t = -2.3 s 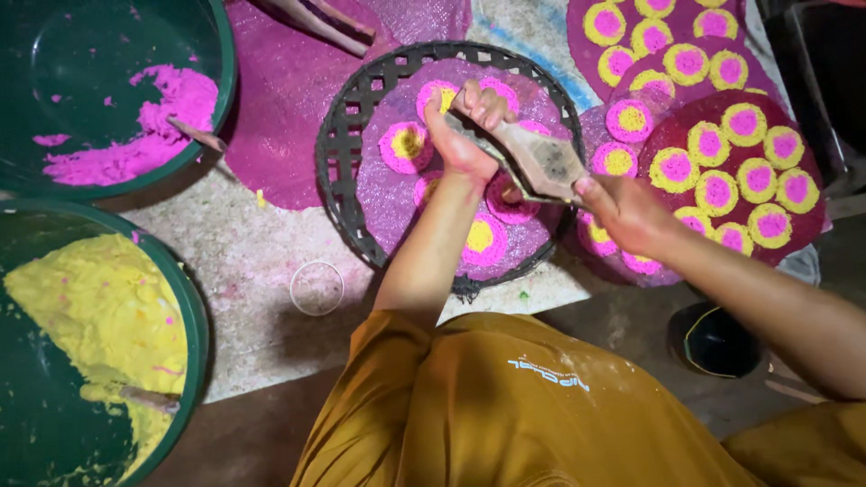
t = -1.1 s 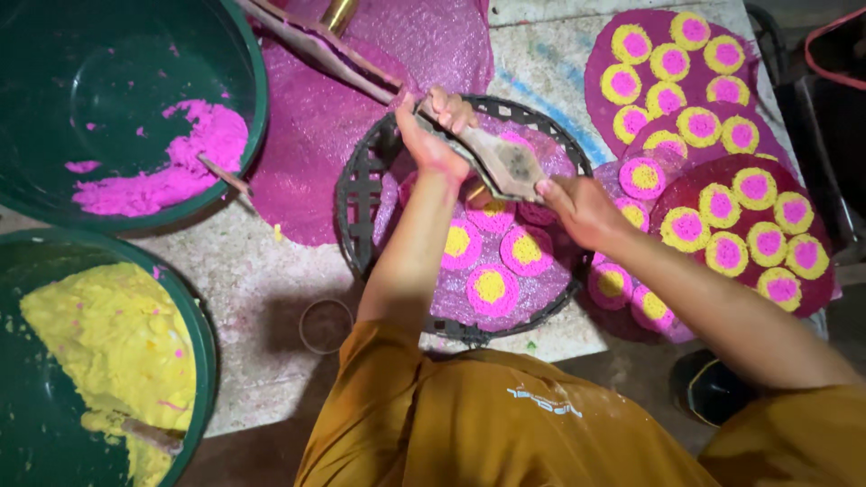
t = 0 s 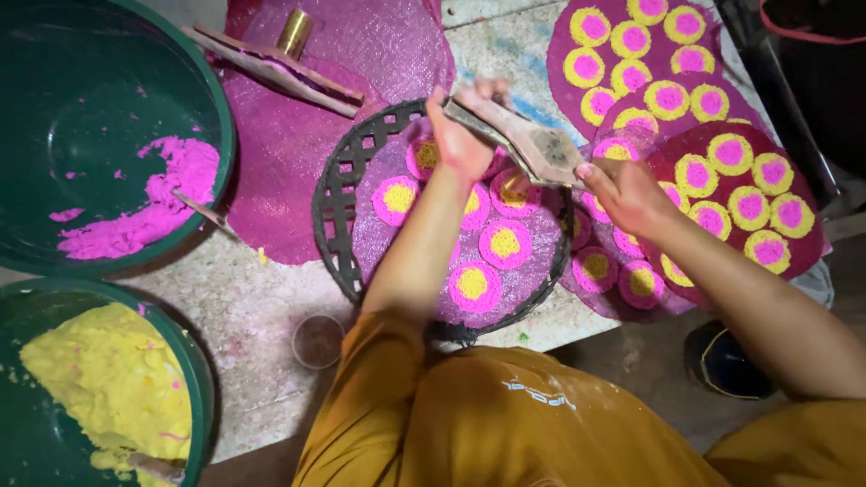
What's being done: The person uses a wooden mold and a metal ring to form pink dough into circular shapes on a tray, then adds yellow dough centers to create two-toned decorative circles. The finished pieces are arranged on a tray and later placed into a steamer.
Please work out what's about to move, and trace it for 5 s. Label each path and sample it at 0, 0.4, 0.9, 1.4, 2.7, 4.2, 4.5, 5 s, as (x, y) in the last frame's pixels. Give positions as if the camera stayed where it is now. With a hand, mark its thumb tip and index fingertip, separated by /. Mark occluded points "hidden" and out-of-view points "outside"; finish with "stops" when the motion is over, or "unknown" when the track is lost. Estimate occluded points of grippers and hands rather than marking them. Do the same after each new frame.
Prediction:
wooden dough press with brass tube and white plunger: (539, 149) (579, 154) (475, 314) outside outside outside outside outside
wooden spatula coated with yellow dough: (152, 467) (152, 467) (152, 467) (152, 467) hidden outside outside (25, 478)
left hand: (440, 99)/(473, 107) (492, 156)/(493, 151) (477, 290)/(478, 230) outside outside outside outside outside
right hand: (579, 169)/(591, 187) (615, 172)/(616, 195) (555, 325)/(552, 260) outside outside/(100, 481) outside outside outside

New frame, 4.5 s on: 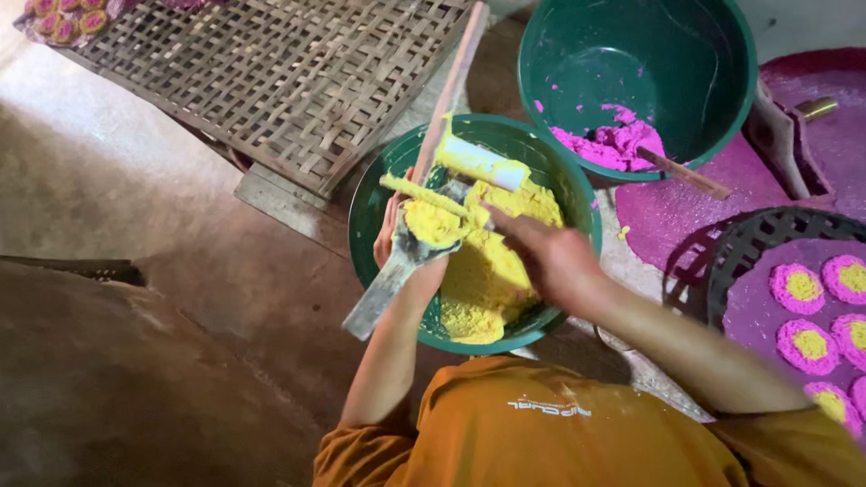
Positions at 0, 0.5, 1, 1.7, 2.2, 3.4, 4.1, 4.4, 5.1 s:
wooden dough press with brass tube and white plunger: (430, 206) (432, 187) (506, 213) outside outside outside outside outside outside
wooden spatula coated with yellow dough: (440, 202) (480, 223) (510, 286) (510, 286) (510, 286) (510, 286) (510, 286) (510, 286) hidden
left hand: (445, 218)/(423, 187) (445, 213)/(381, 160) (508, 265)/(512, 245) outside outside outside (748, 311)/(754, 296) (809, 354)/(811, 337) outside
right hand: (511, 251)/(485, 203) (508, 251)/(501, 222) (597, 243)/(609, 164) outside outside outside outside outside outside

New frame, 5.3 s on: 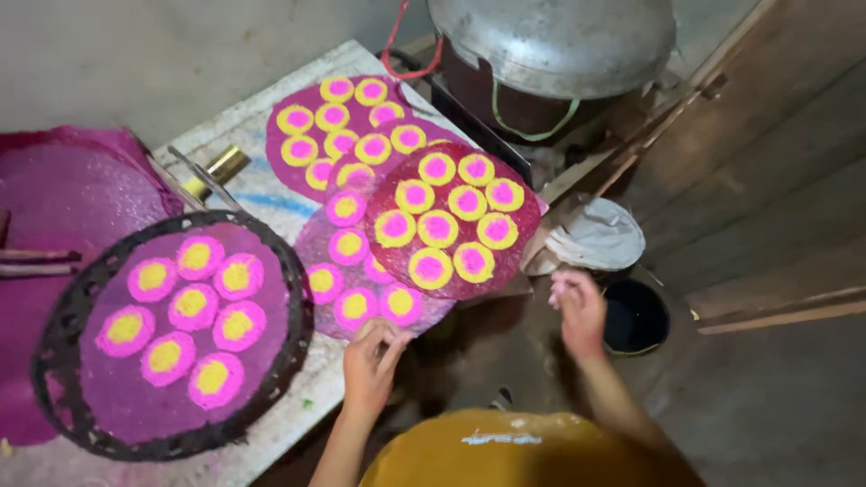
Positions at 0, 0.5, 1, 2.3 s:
domed metal steamer lid: (555, 38) (555, 38) (592, 4) (649, 6)
left hand: (406, 335)/(398, 343) (428, 295)/(426, 297) (455, 220)/(446, 217) (482, 153)/(476, 152)
right hand: (557, 284)/(555, 277) (621, 94)/(624, 87) outside outside

